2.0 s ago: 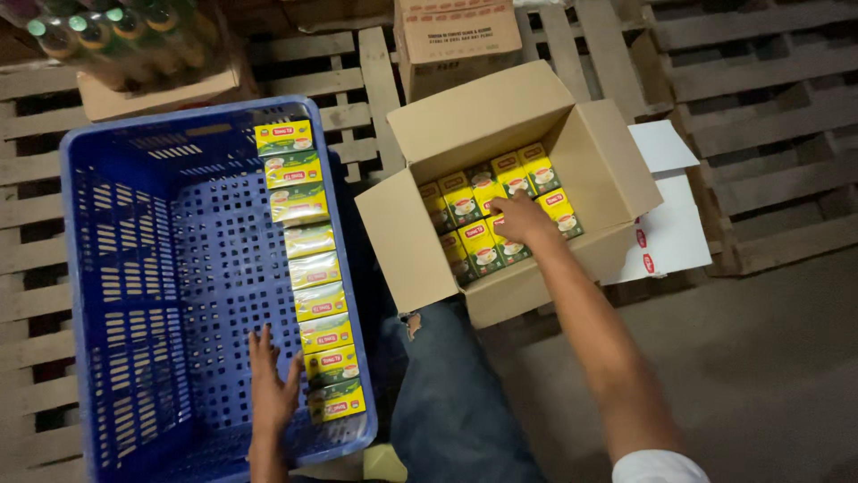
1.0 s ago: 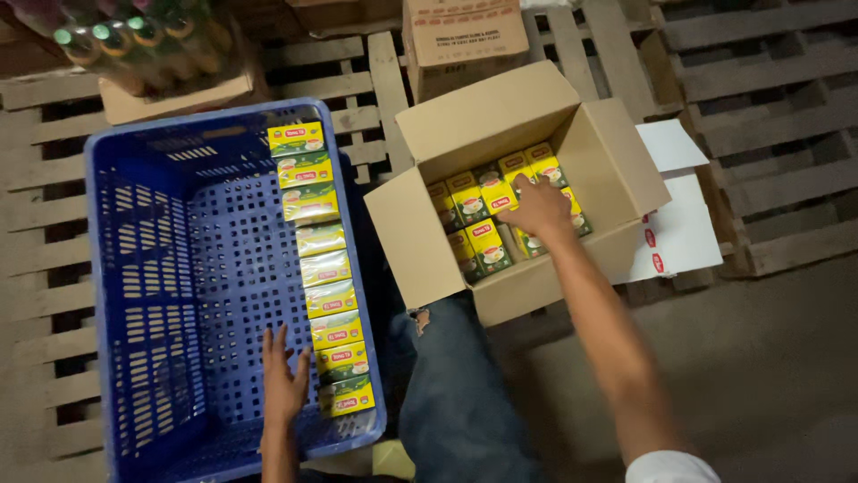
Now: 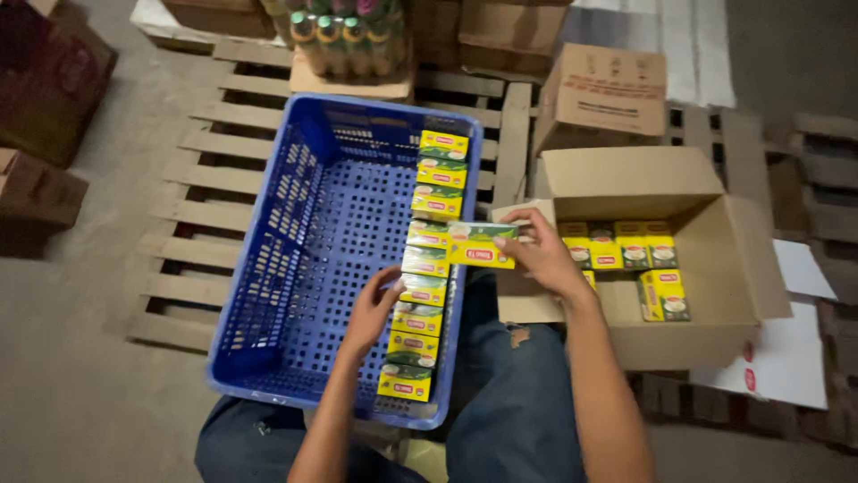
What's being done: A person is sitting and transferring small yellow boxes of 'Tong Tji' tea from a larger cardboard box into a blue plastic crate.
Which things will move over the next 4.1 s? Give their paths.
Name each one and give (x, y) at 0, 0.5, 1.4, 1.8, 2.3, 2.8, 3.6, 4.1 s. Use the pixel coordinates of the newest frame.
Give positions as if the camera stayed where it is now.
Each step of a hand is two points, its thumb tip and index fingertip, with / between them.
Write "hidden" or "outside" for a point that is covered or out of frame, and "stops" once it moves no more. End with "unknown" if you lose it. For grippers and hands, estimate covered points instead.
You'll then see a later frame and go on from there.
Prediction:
yellow and green tea box: (481, 246) (419, 257) (434, 231) stops
left hand: (401, 283)/(400, 265) (412, 252)/(396, 230) (417, 211)/(404, 207) (426, 247)/(422, 199) (425, 243)/(425, 199) (433, 251)/(400, 192) (385, 307)/(364, 279) (382, 310)/(366, 285)
right hand: (499, 246)/(506, 222) (453, 246)/(456, 228) (467, 232)/(482, 212) (471, 229)/(482, 210) (468, 226)/(474, 211) (482, 236)/(483, 222) (635, 255)/(623, 238) (595, 252)/(610, 236)

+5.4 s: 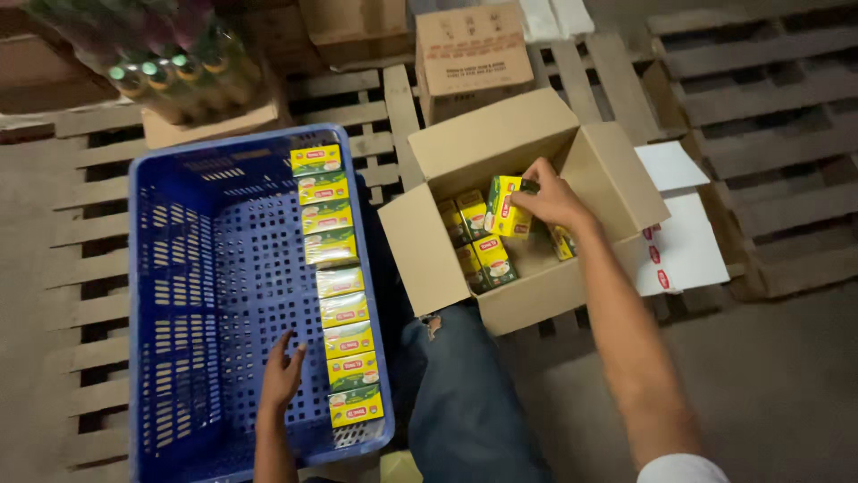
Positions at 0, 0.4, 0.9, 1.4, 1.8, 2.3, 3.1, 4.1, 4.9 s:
yellow and green tea box: (508, 205) (427, 197) (338, 267) (303, 300) (327, 280) (333, 277) (328, 277) (336, 275) (336, 275)
left hand: (303, 344)/(292, 328) (294, 354)/(281, 340) (285, 324)/(286, 308) (291, 302)/(277, 294) (307, 275)/(300, 274) (305, 271)/(298, 268) (318, 300)/(306, 254) (332, 358)/(313, 349) (315, 344)/(304, 329)
right hand: (512, 196)/(531, 187) (429, 220)/(438, 170) (343, 261)/(338, 242) (333, 251)/(336, 231) (371, 232)/(372, 217) (360, 237)/(362, 220) (359, 244)/(357, 222) (509, 246)/(499, 226) (506, 221)/(524, 188)

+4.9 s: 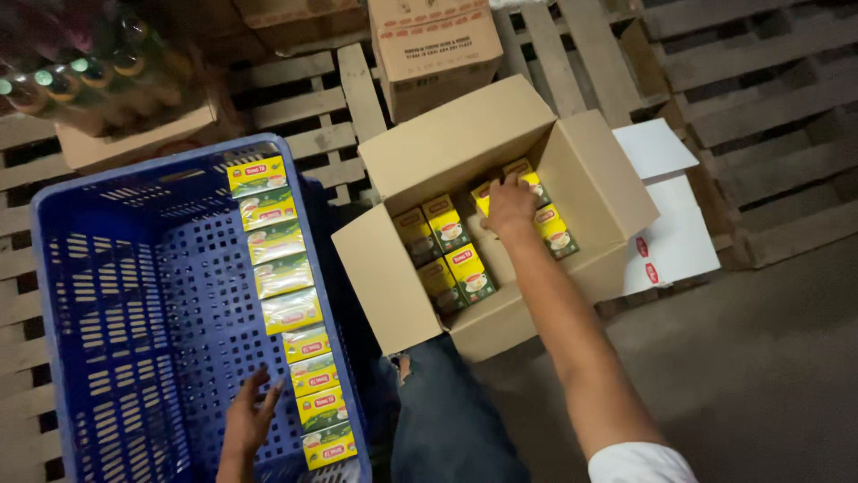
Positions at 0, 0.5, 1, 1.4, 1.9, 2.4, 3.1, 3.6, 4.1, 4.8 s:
yellow and green tea box: (487, 200) (487, 200) (486, 199) (358, 299) (289, 350) (289, 347) (300, 345) stops
left hand: (280, 384)/(267, 366) (276, 386)/(265, 365) (265, 382)/(258, 362) (268, 371)/(264, 346) (272, 369)/(258, 345) (267, 348)/(270, 338) (293, 366)/(258, 336) (300, 374)/(245, 333) (305, 370)/(242, 332) (282, 409)/(213, 383)
right hand: (481, 226)/(498, 186) (477, 220)/(502, 182) (491, 204)/(502, 176) (359, 296)/(382, 253) (298, 318)/(312, 291) (315, 302)/(326, 263) (307, 312)/(316, 272) (303, 315)/(312, 276) (307, 317)/(308, 285) (467, 213)/(472, 195)

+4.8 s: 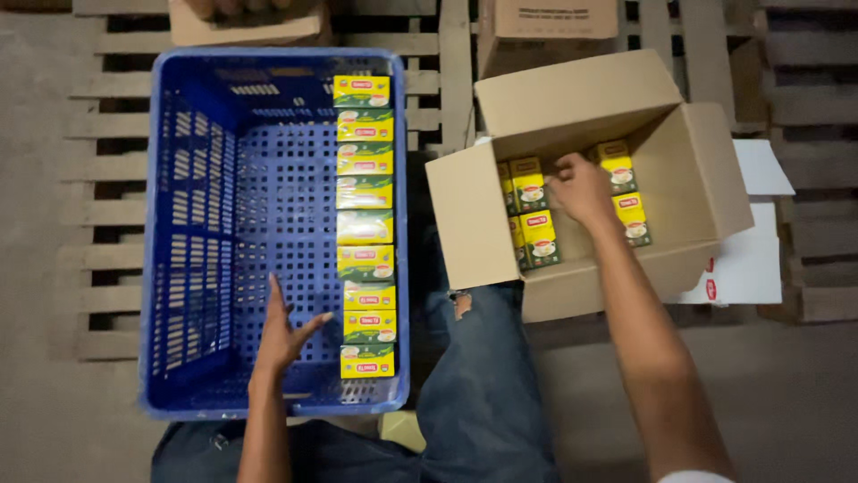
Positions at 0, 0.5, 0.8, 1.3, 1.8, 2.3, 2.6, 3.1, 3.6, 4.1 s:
yellow and green tea box: (528, 186) (525, 179) (527, 180) (545, 177) (600, 159) (411, 241) (352, 288) (317, 304) (343, 299) (359, 297)
left hand: (331, 315)/(271, 275) (326, 307)/(284, 276) (317, 311)/(296, 279) (335, 325)/(319, 304) (326, 320)/(315, 299) (299, 298)/(296, 278) (318, 298)/(318, 270) (311, 309)/(301, 285) (331, 295)/(324, 292) (352, 289)/(336, 279)
right hand: (548, 180)/(557, 164) (510, 195)/(541, 175) (510, 198)/(539, 179) (529, 190)/(558, 176) (614, 153)/(628, 147) (429, 229)/(425, 205) (350, 283)/(345, 261) (371, 256)/(377, 228) (377, 249)/(385, 219) (368, 257)/(377, 222)

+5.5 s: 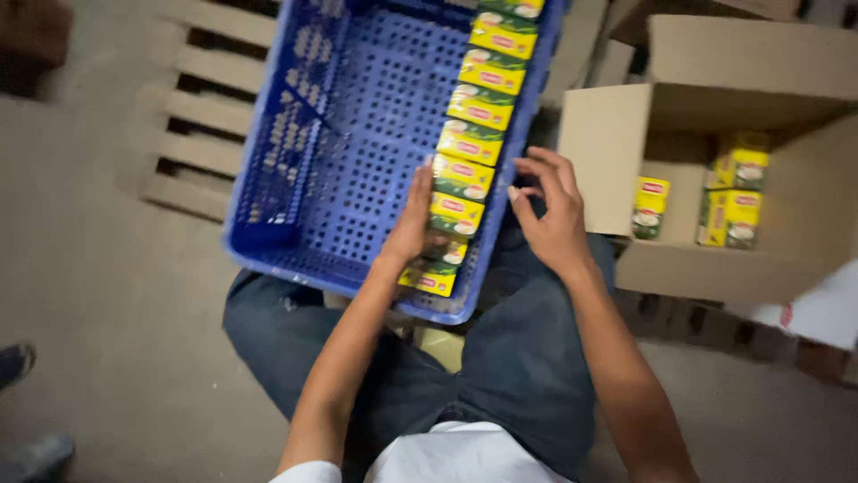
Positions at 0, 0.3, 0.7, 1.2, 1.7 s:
yellow and green tea box: (650, 208) (650, 208) (650, 208) (657, 207) (699, 179)
left hand: (447, 244)/(428, 169) (441, 245)/(414, 175) (407, 242)/(392, 218) stops
right hand: (516, 189)/(519, 161) (661, 190)/(667, 172) (657, 178)/(675, 176) (639, 198)/(666, 176) (690, 176)/(715, 159)

